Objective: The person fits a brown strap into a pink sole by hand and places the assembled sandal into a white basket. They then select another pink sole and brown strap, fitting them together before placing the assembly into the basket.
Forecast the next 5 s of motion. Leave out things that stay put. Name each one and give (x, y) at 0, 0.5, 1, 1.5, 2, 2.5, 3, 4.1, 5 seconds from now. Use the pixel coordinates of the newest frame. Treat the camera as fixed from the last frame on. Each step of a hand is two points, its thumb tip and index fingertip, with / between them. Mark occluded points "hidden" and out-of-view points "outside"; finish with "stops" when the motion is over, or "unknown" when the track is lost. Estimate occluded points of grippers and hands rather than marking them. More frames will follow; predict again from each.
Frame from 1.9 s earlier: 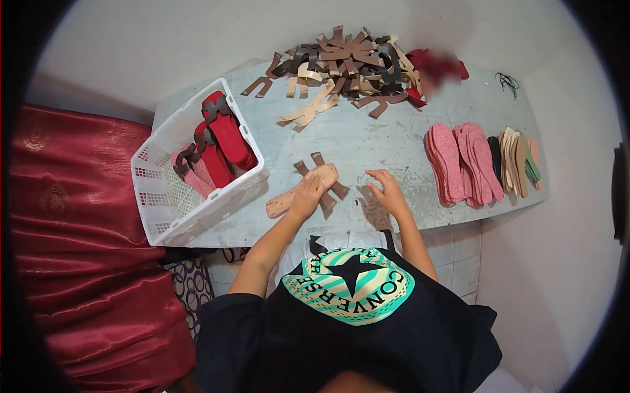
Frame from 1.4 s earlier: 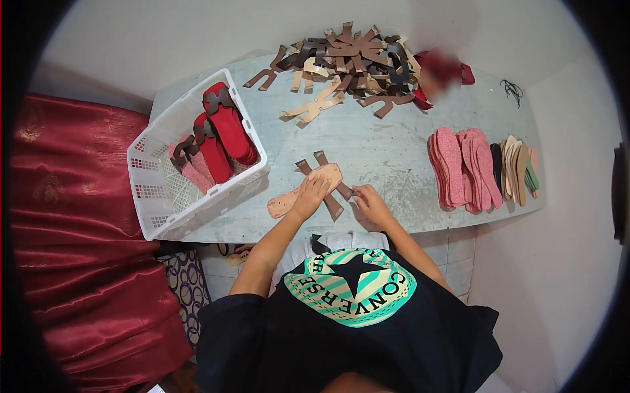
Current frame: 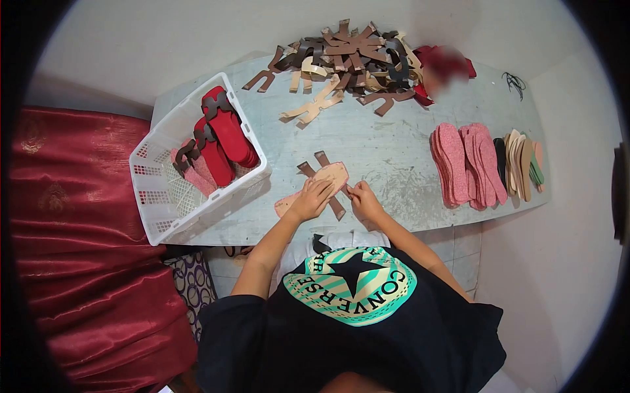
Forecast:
right hand: (353, 195)/(349, 190) (354, 195)/(349, 189) (357, 198)/(349, 191) (350, 190)/(342, 187) (337, 178)/(334, 176) (337, 179)/(335, 175) (337, 178)/(337, 173) (340, 185)/(361, 155) unknown

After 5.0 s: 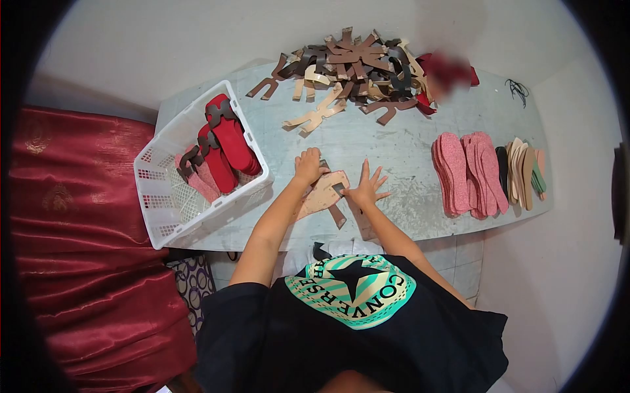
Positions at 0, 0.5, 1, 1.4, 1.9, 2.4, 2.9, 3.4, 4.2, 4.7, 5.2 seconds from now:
left hand: (326, 171)/(319, 154) (327, 170)/(321, 165) (334, 180)/(333, 179) (331, 184)/(333, 180) (330, 190)/(334, 179) (331, 195)/(334, 180) (336, 197)/(334, 182) (337, 209)/(332, 189) (329, 205)/(328, 203) (323, 189)/(320, 188) (322, 185)/(320, 184)

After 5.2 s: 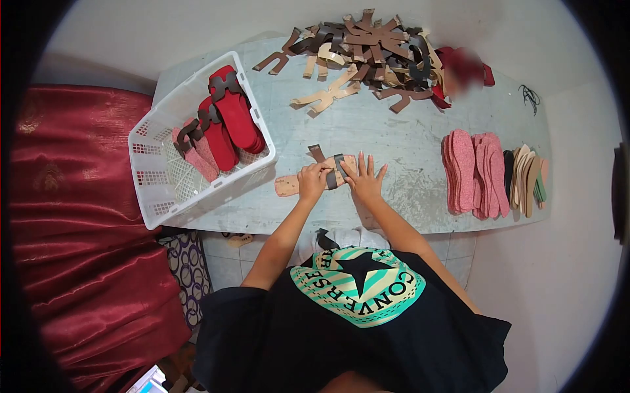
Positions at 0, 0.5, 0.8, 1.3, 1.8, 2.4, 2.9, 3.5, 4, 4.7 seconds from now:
left hand: (329, 170)/(326, 168) (329, 170)/(326, 167) (325, 160)/(318, 157) (325, 163)/(318, 163) (325, 163)/(307, 152) (325, 160)/(323, 158) (329, 175)/(329, 169) (328, 180)/(330, 172) (325, 185)/(331, 173) (333, 191)/(330, 171)

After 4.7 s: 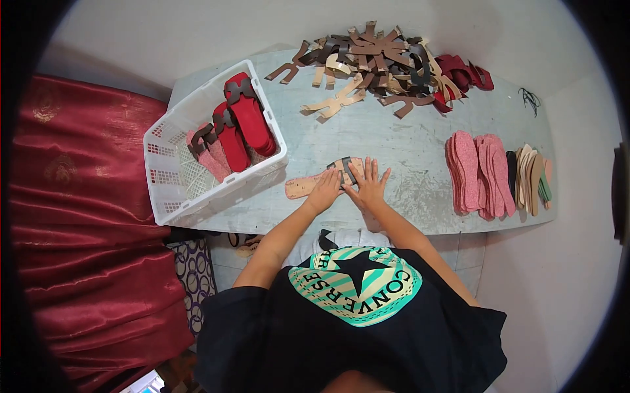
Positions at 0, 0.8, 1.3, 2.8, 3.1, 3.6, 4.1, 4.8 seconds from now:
pink sole with tan underside: (323, 180) (312, 180) (306, 183) (296, 213) (275, 208) (176, 164) (206, 149) (213, 150)
brown H-shaped strap: (341, 173) (333, 174) (327, 184) (314, 216) (288, 204) (161, 148) (195, 133) (203, 134)
left hand: (341, 192)/(338, 173) (333, 188)/(329, 175) (316, 191)/(316, 181) (310, 231)/(320, 229) (273, 214)/(272, 213) (158, 153)/(147, 148) (191, 136)/(185, 134) (205, 135)/(200, 133)
right hand: (343, 188)/(350, 164) (351, 179)/(344, 167) (346, 191)/(338, 178) (328, 228)/(327, 225) (297, 209)/(299, 208) (239, 175)/(226, 168) (204, 162)/(199, 154) (220, 181)/(211, 169)

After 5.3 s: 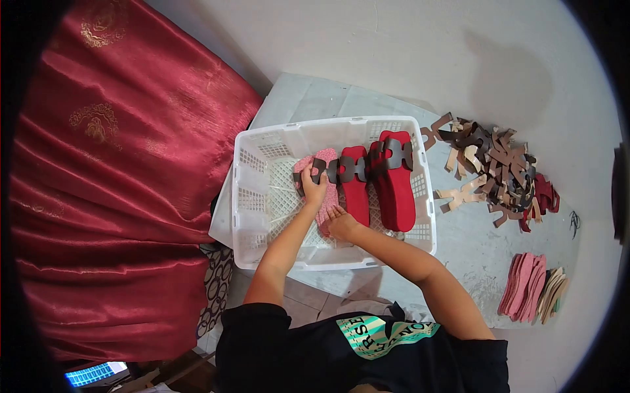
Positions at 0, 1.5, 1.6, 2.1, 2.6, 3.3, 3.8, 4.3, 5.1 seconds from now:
pink patterned sole: (522, 284) (522, 284) (522, 284) (522, 284) (522, 284) (522, 284) (522, 284) (522, 297) (491, 255)
left hand: (323, 174)/(313, 164) (324, 177)/(318, 165) (323, 179)/(317, 166) (325, 185)/(319, 169) (433, 217)/(438, 202) (495, 301)/(503, 292) (497, 309)/(505, 301) (507, 300)/(503, 291) (497, 267)/(496, 252)
right hand: (330, 233)/(327, 214) (332, 232)/(328, 214) (333, 232)/(328, 215) (358, 232)/(352, 213) (438, 255)/(437, 238) (505, 312)/(510, 307) (510, 305)/(523, 304) (506, 315)/(522, 316) (493, 294)/(506, 289)

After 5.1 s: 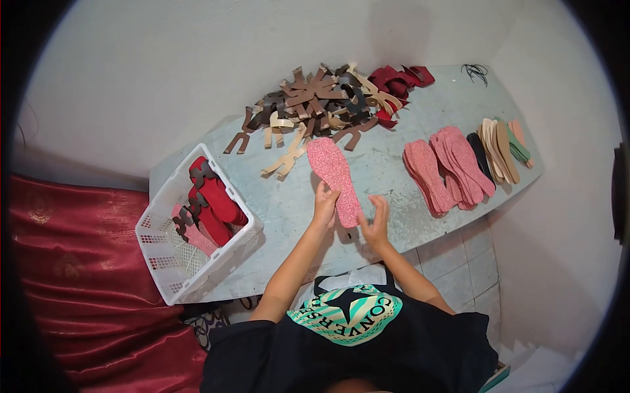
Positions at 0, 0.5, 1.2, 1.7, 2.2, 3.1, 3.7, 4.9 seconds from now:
pink patterned sole: (336, 180) (330, 160) (322, 163) (314, 194) (311, 232) (316, 244) (315, 235) (315, 235)
dark H-shaped strap: (355, 100) (355, 100) (354, 106) (341, 135) (315, 196) (307, 208) stops
left hand: (340, 186)/(333, 175) (331, 164)/(326, 154) (321, 169)/(317, 154) (311, 201)/(311, 180) (309, 239)/(309, 214) (320, 236)/(316, 215) (311, 223)/(313, 212) (308, 218)/(311, 212)
right hand: (357, 212)/(370, 197) (364, 121)/(371, 110) (363, 102)/(364, 102) (341, 108)/(333, 108) (314, 178)/(315, 172) (313, 189)/(309, 183) (337, 223)/(334, 205) (336, 223)/(332, 208)

